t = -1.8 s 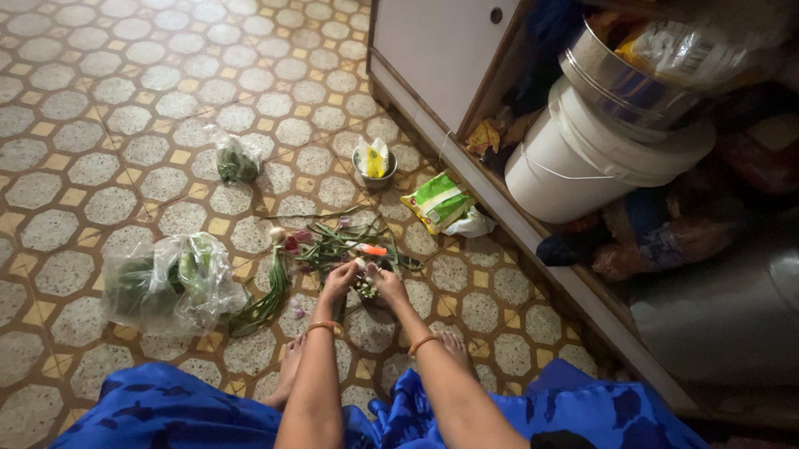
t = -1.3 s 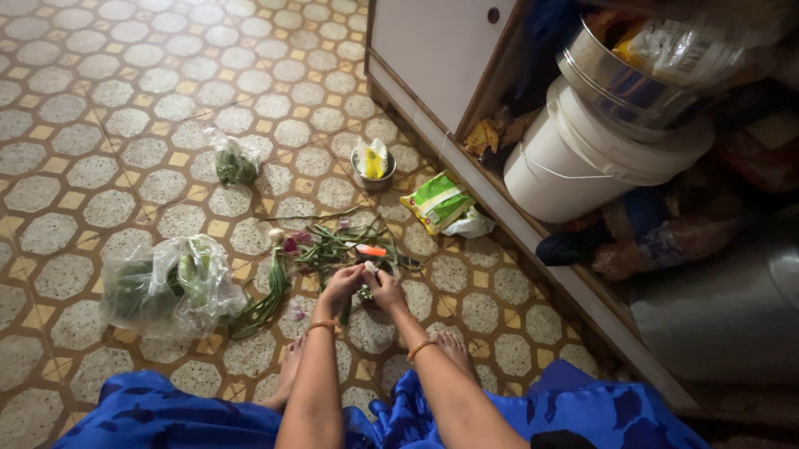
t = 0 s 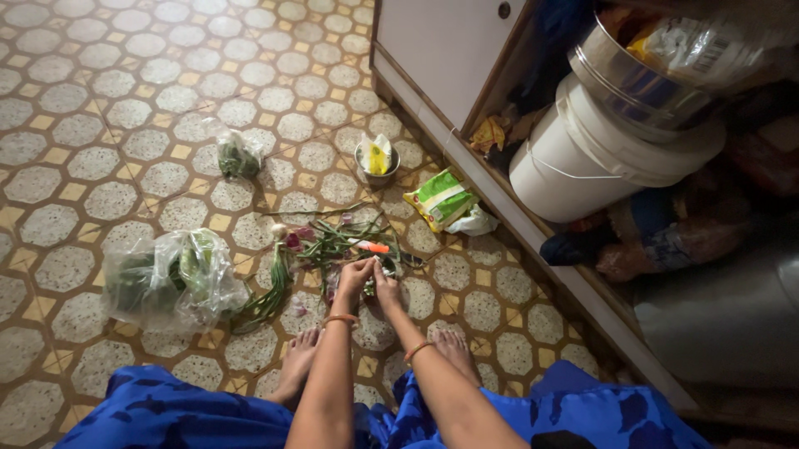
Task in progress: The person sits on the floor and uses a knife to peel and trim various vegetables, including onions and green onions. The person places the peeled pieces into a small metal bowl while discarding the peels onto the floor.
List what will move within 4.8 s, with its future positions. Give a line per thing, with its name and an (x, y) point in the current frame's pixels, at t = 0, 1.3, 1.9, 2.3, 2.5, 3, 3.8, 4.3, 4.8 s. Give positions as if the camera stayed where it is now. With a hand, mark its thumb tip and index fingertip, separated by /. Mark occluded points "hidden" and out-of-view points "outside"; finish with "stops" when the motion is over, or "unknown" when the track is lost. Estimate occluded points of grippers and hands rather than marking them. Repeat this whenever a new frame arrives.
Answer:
green onion stalk: (370, 267) (362, 281) (339, 274) (354, 276) (356, 275) (361, 274) stops
left hand: (375, 257)/(380, 258) (364, 255)/(371, 261) (363, 264)/(356, 263) (365, 259)/(365, 261) (365, 259)/(369, 262) (365, 266)/(368, 271) (378, 259)/(374, 262) (368, 261)/(370, 258) (370, 267)/(374, 269)

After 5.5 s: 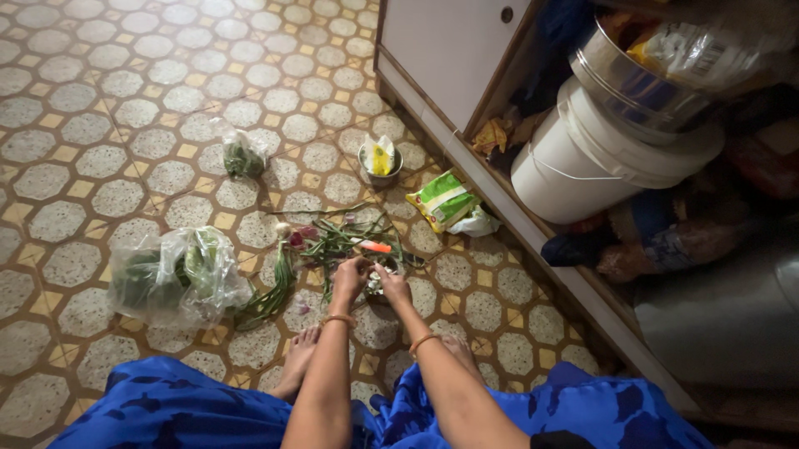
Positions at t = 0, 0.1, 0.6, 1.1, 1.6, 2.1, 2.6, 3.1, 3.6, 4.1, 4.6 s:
dark-bladed knife: hidden hidden (384, 265) (396, 254) (361, 253) (362, 258) hidden hidden hidden (367, 253) (368, 251)
left hand: (372, 267)/(369, 263) (371, 269)/(369, 264) (351, 253)/(354, 253) (353, 252)/(357, 254) (354, 251)/(358, 253) (358, 248)/(364, 253) (352, 245)/(358, 252) (329, 236)/(341, 244) (357, 249)/(360, 257) (357, 255)/(361, 254) (358, 258)/(362, 258)
right hand: (375, 261)/(380, 278) (377, 260)/(377, 279) (377, 263)/(388, 270) (375, 268)/(392, 271) (356, 268)/(357, 270) (362, 264)/(362, 265) (361, 266)/(362, 263) (364, 266)/(369, 267) (362, 266)/(367, 268) (371, 256)/(371, 263) (363, 258)/(365, 260)

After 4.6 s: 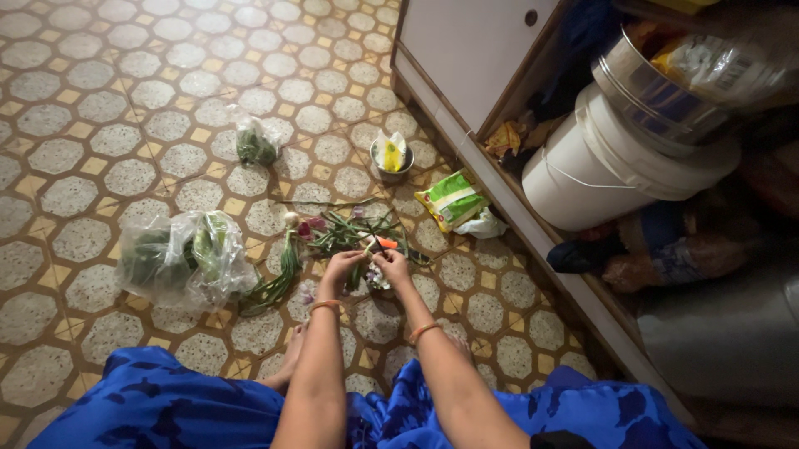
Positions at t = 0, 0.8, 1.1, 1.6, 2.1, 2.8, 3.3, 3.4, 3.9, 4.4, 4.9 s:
dark-bladed knife: (378, 244) (372, 232) (376, 228) (376, 234) hidden hidden (388, 222) (392, 224) (375, 219) hidden hidden
green onion stalk: (360, 264) (346, 255) (359, 259) (360, 260) (312, 255) (333, 264) (337, 247) (338, 248) (350, 251) (369, 255) (375, 253)
left hand: (368, 251)/(371, 251) (343, 245)/(352, 246) (365, 250)/(370, 252) (358, 248)/(368, 253) (329, 244)/(328, 252) (346, 254)/(340, 259) (350, 238)/(345, 243) (349, 239)/(348, 245) (359, 239)/(366, 237) (374, 245)/(382, 237) (377, 246)/(385, 242)
right hand: (372, 251)/(374, 254) (366, 243)/(364, 242) (370, 240)/(369, 241) (375, 239)/(374, 240) (354, 250)/(355, 244) (366, 240)/(370, 242) (376, 239)/(391, 241) (376, 234)/(385, 233) (379, 225)/(382, 232) (381, 238)/(379, 243) (400, 228)/(401, 234)

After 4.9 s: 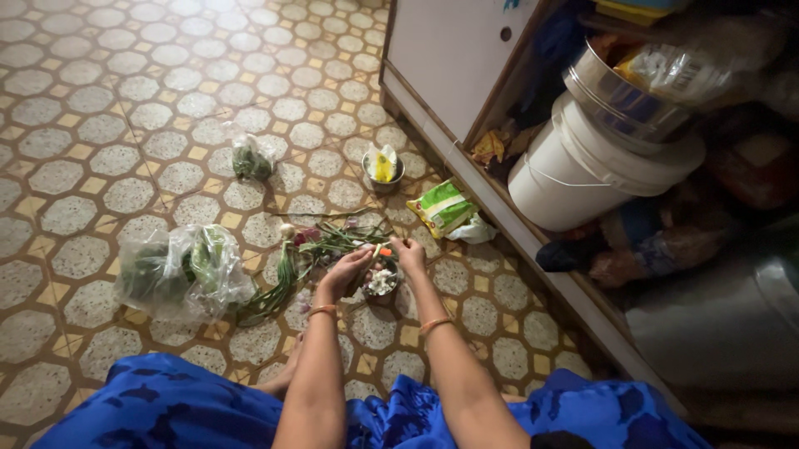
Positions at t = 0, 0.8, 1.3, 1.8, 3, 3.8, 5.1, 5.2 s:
dark-bladed knife: hidden (357, 233) (366, 237) (388, 235) (417, 256) (387, 257) (377, 253) (377, 253)
green onion stalk: (367, 261) (335, 247) (333, 249) (301, 249) (363, 259) stops
left hand: (368, 254)/(377, 250) (346, 235)/(345, 238) (349, 237)/(346, 240) (322, 251)/(305, 252) (378, 270)/(380, 263) (379, 259)/(379, 257) (378, 265)/(382, 266) (377, 265)/(381, 264)
right hand: (391, 236)/(392, 242) (361, 246)/(365, 243) (369, 249)/(374, 247) (387, 246)/(391, 244) (413, 261)/(418, 266) (385, 264)/(392, 274) (381, 263)/(383, 269) (380, 262)/(382, 270)

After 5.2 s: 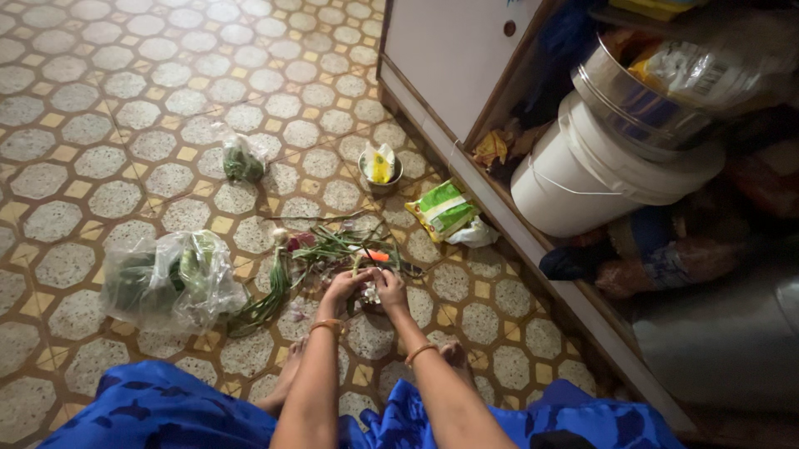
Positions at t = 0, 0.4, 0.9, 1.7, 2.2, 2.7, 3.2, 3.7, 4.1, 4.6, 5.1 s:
dark-bladed knife: (371, 258) (368, 265) (391, 262) (397, 265) (396, 266) (381, 262) (369, 263) (368, 274) (368, 274) stops
green onion stalk: (356, 266) (350, 268) (351, 271) (357, 280) (354, 279) (340, 273) (359, 278) (358, 277) (359, 277) (360, 276) (362, 282)
left hand: (371, 271)/(375, 270) (368, 268)/(373, 266) (359, 279)/(352, 279) (361, 287)/(352, 288) (362, 284)/(353, 286) (348, 265)/(343, 260) (370, 274)/(373, 274) (370, 276)/(359, 275) (367, 274)/(361, 279) (369, 274)/(362, 273) (373, 280)/(369, 279)
right hand: (374, 268)/(376, 275) (372, 269)/(372, 283) (384, 263)/(378, 283) (382, 272)/(393, 289) (388, 267)/(390, 287) (380, 265)/(383, 270) (373, 272)/(371, 279) (373, 271)/(375, 295) stops

